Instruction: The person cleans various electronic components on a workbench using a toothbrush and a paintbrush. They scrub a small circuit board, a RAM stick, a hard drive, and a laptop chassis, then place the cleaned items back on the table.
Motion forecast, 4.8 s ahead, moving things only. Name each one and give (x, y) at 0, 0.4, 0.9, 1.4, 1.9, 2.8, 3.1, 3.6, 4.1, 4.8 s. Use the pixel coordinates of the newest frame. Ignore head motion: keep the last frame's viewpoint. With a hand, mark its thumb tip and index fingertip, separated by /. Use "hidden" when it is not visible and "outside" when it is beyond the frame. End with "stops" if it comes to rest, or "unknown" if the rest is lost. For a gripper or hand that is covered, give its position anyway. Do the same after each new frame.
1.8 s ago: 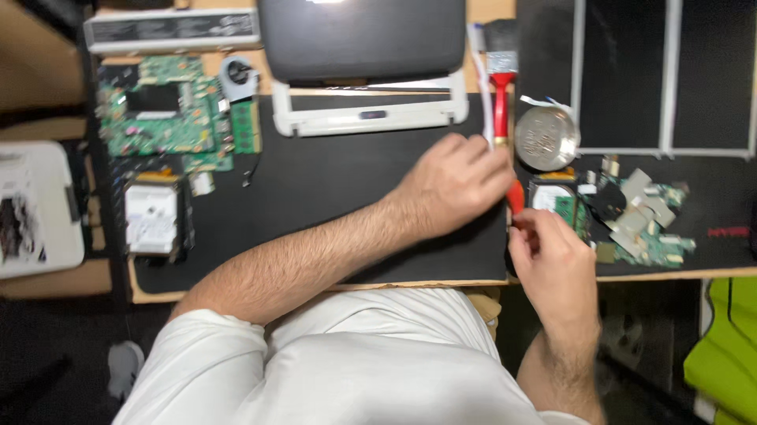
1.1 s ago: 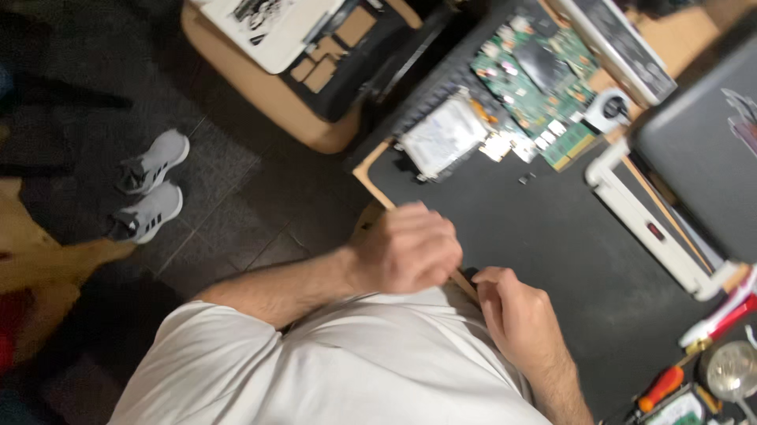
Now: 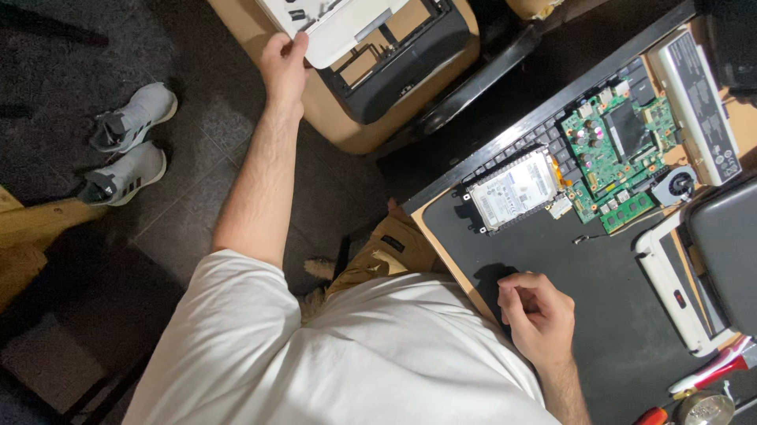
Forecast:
white laptop palmrest frame: (337, 21) (357, 48) (554, 170) (543, 195) (517, 202) (511, 201) (506, 199) (507, 205) (573, 188) (558, 216)
black laptop case frame: (393, 57) (393, 57) (393, 57) (420, 73) (418, 69) (426, 62) (425, 56) (502, 66) (636, 232) (593, 243)
left hand: (302, 33)/(296, 53) (319, 83)/(323, 92) (389, 173)/(401, 186) (372, 91)/(354, 108) (369, 86)/(365, 91) (382, 73)/(380, 73) (375, 65)/(370, 51) (358, 81)/(356, 6) (433, 215)/(437, 185) (422, 206)/(430, 196)
right hand: (509, 285)/(503, 289) (480, 295)/(477, 276) (553, 245)/(560, 242) (553, 269)/(556, 269) (533, 270)/(540, 268) (526, 268)/(535, 259) (526, 266)/(532, 264) (535, 267)/(537, 262) (534, 278)/(542, 263) (508, 299)/(522, 289)

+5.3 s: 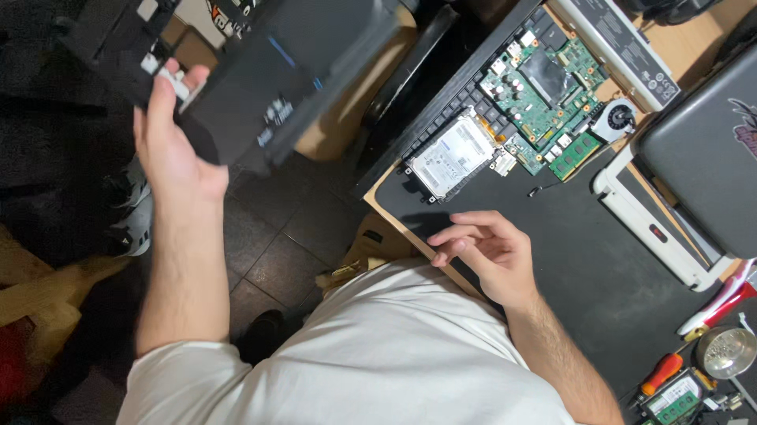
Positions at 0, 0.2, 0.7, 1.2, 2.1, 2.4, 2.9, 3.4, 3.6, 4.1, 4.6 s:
white laptop palmrest frame: (173, 80) (211, 63) (340, 29) (349, 20) stops
black laptop case frame: (242, 53) (265, 48) (327, 57) (329, 60) (339, 50) stops
white laptop chassis with Alpinestars sticker: (225, 17) (225, 17) (225, 17) (225, 17) (209, 21) (186, 13) outside outside outside outside outside
left hand: (164, 79)/(168, 65) (207, 61)/(209, 61) (287, 86)/(287, 92) (308, 95)/(260, 97) (203, 15)/(200, 16) (179, 16)/(187, 16) (334, 206)/(334, 178) (531, 344)/(551, 249) (510, 340)/(554, 259) (513, 339)/(553, 288) (534, 359)/(581, 307)
right hand: (457, 242)/(452, 221) (454, 238)/(452, 223) (462, 231)/(457, 224) (464, 234)/(459, 227) (466, 235)/(460, 225) (465, 235)/(460, 229) (575, 315)/(588, 243) (632, 397)/(687, 382) (634, 394)/(688, 386) (574, 408)/(657, 378) (565, 403)/(632, 363)

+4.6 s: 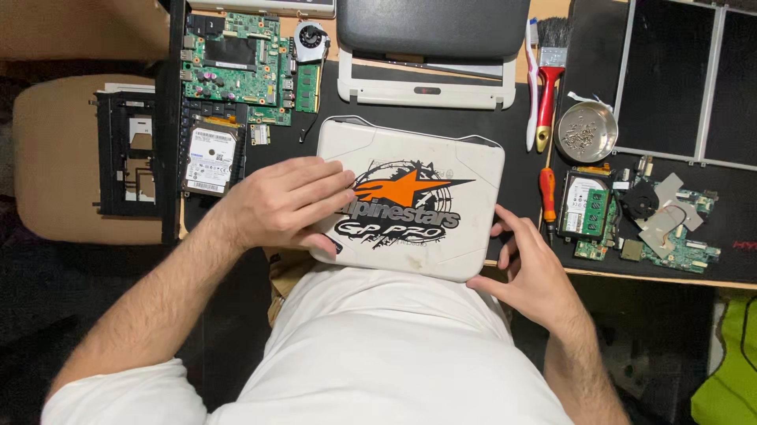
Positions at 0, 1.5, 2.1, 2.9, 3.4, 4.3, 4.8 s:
white laptop chassis with Alpinestars sticker: (408, 201) (410, 202) (413, 158) (415, 154) (412, 153) (414, 167) (412, 154)
left hand: (340, 264)/(353, 195) (317, 208)/(327, 155) (308, 51)/(313, 103) (326, 212)/(331, 101) (314, 205)/(323, 87) (339, 282)/(330, 173) (348, 256)/(334, 162)
right hand: (472, 281)/(500, 206) (493, 271)/(502, 216) (473, 278)/(493, 207) (492, 254)/(493, 146) (493, 256)/(478, 146) (475, 284)/(481, 209) (496, 237)/(519, 194)

